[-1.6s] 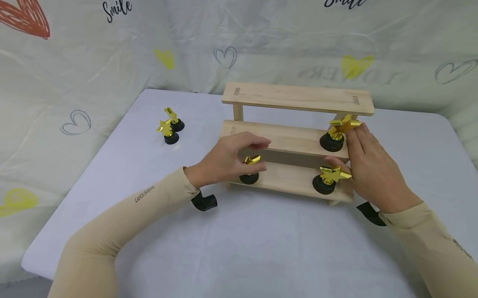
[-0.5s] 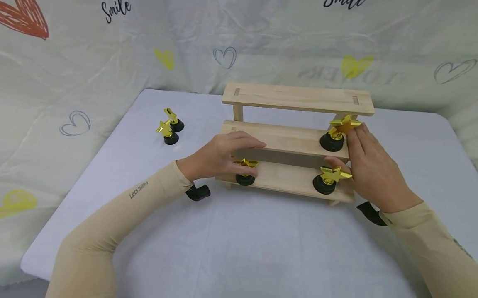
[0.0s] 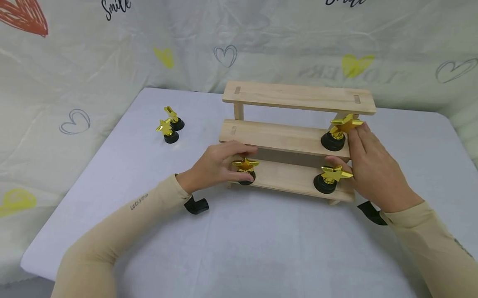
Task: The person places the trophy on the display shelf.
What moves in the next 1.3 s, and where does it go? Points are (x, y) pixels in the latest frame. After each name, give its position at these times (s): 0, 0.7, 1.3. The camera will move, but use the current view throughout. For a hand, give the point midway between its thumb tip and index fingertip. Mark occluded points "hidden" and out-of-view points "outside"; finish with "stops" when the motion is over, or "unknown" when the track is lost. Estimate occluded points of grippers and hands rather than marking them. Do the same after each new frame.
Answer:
left hand: (260, 168) (256, 170) (230, 160)

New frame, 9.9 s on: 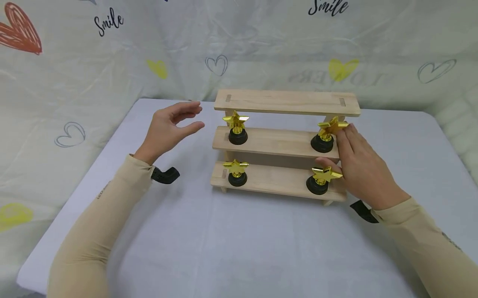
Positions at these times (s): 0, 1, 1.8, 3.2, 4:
left hand: (207, 114) (161, 108) (170, 124) (178, 131) (177, 131)

